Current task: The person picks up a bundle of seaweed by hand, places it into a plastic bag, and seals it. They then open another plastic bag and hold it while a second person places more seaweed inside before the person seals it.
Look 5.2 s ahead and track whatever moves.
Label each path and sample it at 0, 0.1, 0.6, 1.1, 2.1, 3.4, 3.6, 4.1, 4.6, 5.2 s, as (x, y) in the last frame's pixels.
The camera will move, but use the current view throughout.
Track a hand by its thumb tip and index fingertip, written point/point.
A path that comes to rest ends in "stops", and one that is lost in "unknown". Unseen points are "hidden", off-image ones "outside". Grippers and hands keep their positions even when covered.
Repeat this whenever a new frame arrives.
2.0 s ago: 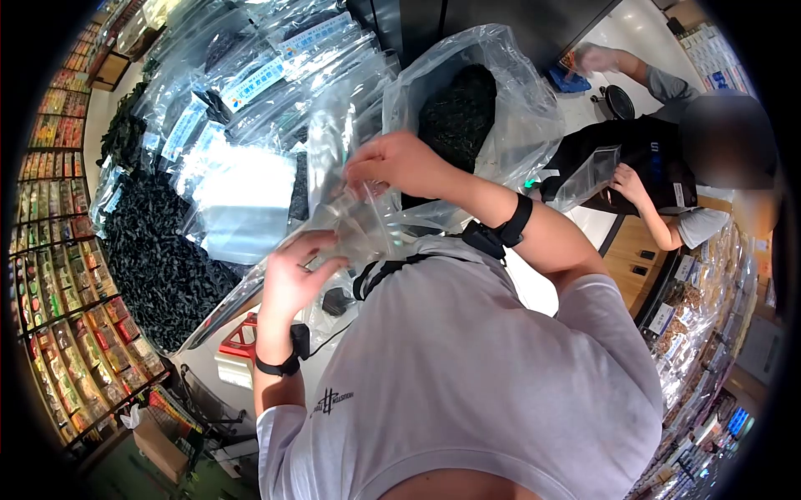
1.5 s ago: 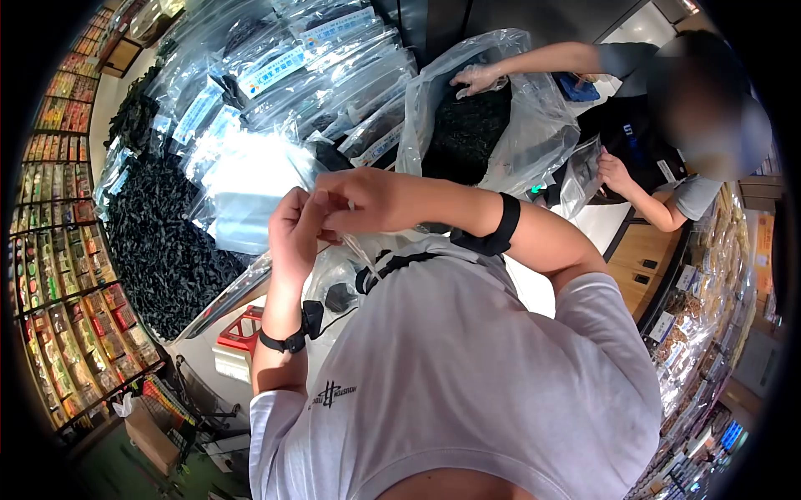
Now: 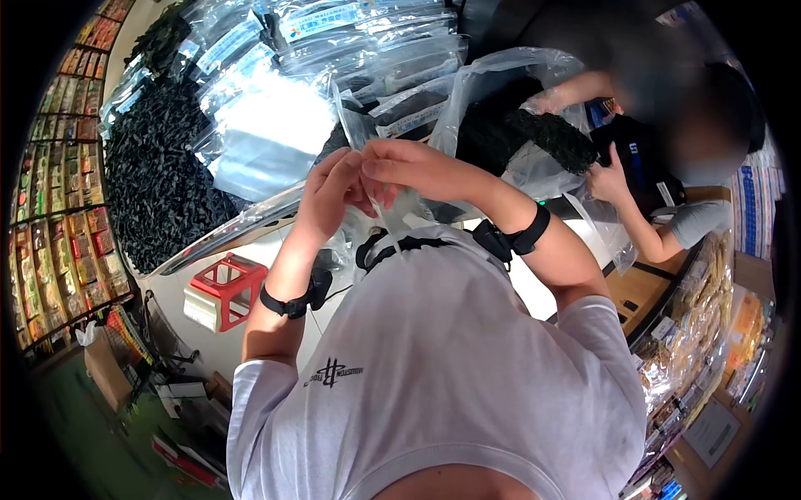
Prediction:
clear plastic bag: (373, 206) (379, 210) (383, 200) (381, 208) (385, 232) (378, 193) (360, 195) (359, 188) (370, 227) (390, 213)
left hand: (351, 149)/(363, 174) (350, 148)/(364, 172) (365, 140)/(382, 167) (362, 153)/(376, 177) (367, 166)/(374, 187) (310, 196)/(307, 221) (297, 202)/(288, 223) (383, 224)/(362, 235) (359, 210)/(359, 199) (377, 187)/(377, 181)
right hand: (365, 161)/(365, 178) (365, 159)/(367, 177) (375, 162)/(374, 166) (375, 171)/(385, 171) (375, 190)/(376, 185) (426, 159)/(431, 156) (425, 157)/(426, 154) (388, 178)/(365, 164) (407, 215)/(388, 215) (406, 206)/(400, 194)

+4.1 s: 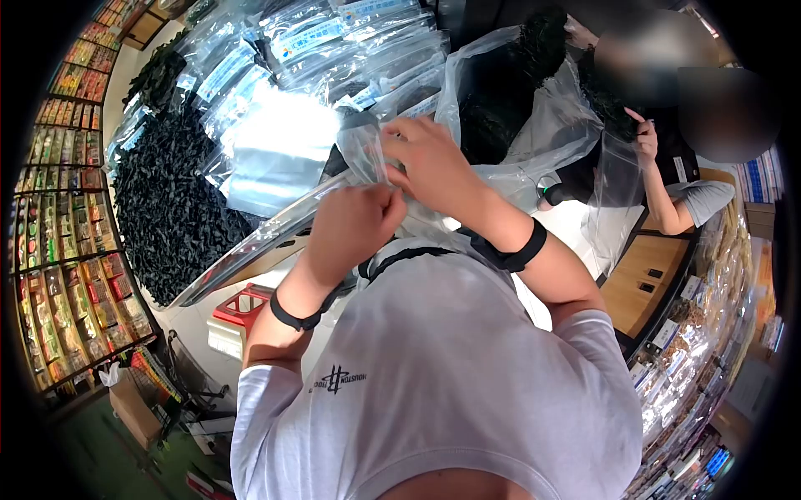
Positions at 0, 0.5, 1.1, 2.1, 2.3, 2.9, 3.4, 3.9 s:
clear plastic bag: (373, 162) (389, 200) (407, 183) (391, 169) (380, 180) (331, 208) (337, 233) (384, 228)
left hand: (401, 192)/(383, 208) (376, 183)/(374, 173) (390, 158)/(390, 152) (370, 166)/(369, 158) (358, 167)/(355, 159) (286, 202)/(283, 198) (298, 212)/(296, 211) (337, 207)/(336, 204)
right hand: (400, 151)/(375, 139) (423, 186)/(405, 187) (421, 174)/(413, 166) (398, 200)/(388, 158) (403, 200)/(401, 153) (400, 214)/(397, 206) (386, 263)/(359, 191) (428, 258)/(406, 180)

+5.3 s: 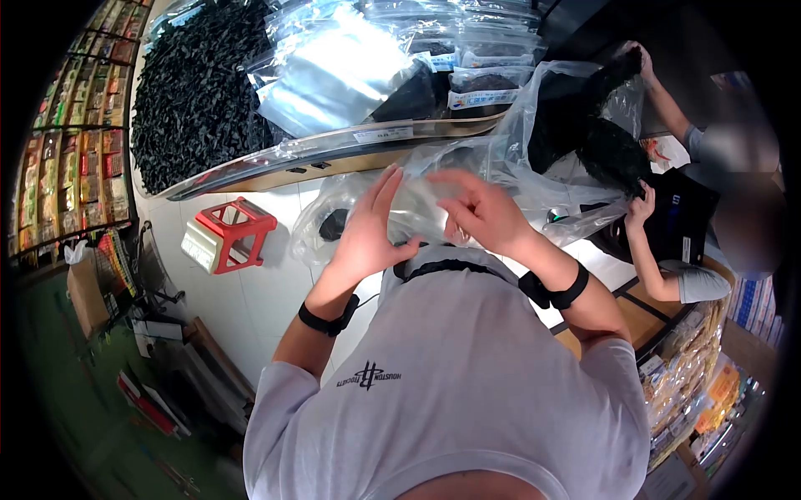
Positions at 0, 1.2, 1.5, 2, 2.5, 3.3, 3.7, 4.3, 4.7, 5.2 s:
clear plastic bag: (423, 200) (388, 172) (420, 183) (454, 199) (439, 200) (388, 171) (366, 170) (374, 171) (375, 173) (389, 179)
left hand: (418, 238)/(400, 170) (379, 155)/(378, 147) (404, 161)/(408, 148) (446, 173)/(450, 165) (432, 159)/(435, 153) (341, 129)/(346, 130) (338, 118)/(344, 114) (282, 146)/(295, 152) (276, 134)/(285, 144) (294, 107)/(309, 113)
right hand: (443, 205)/(430, 180) (413, 165)/(408, 153) (438, 169)/(430, 158) (476, 188)/(470, 178) (467, 181)/(459, 167) (431, 223)/(441, 145) (416, 195)/(417, 195) (453, 172)/(440, 182) (476, 177)/(462, 190) (482, 195)/(477, 215)

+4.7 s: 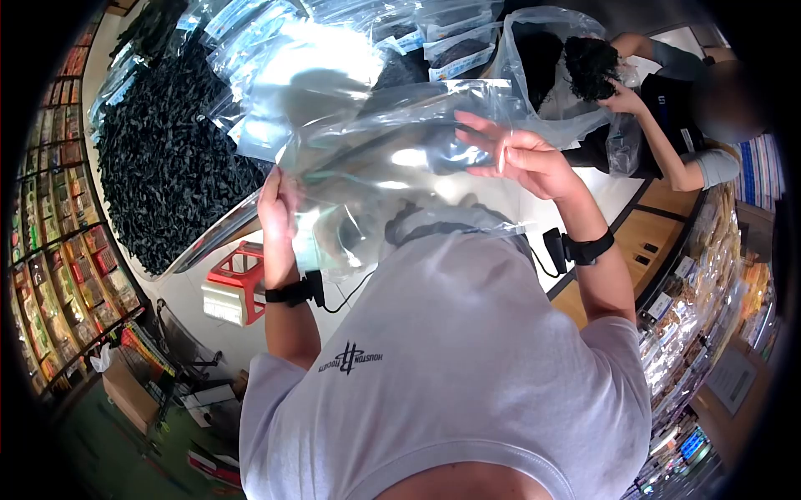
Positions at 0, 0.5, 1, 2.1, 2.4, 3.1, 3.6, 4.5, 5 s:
clear plastic bag: (398, 172) (416, 173) (411, 169) (401, 171) (399, 169) (399, 179) (407, 191) (411, 195) (436, 180)
left hand: (271, 167)/(284, 174) (281, 134)/(297, 135) (289, 131)/(299, 137) (411, 208)/(407, 95) (412, 199)/(399, 100) (416, 196)/(404, 105) (414, 204)/(404, 118) (411, 207)/(410, 126) (411, 175)/(396, 97)
right hand: (508, 146)/(497, 163) (523, 163)/(519, 183) (528, 163)/(523, 185) (420, 196)/(417, 203) (428, 184)/(420, 180) (430, 177)/(431, 172) (431, 174)/(427, 165) (443, 194)/(441, 184) (501, 210)/(491, 178)

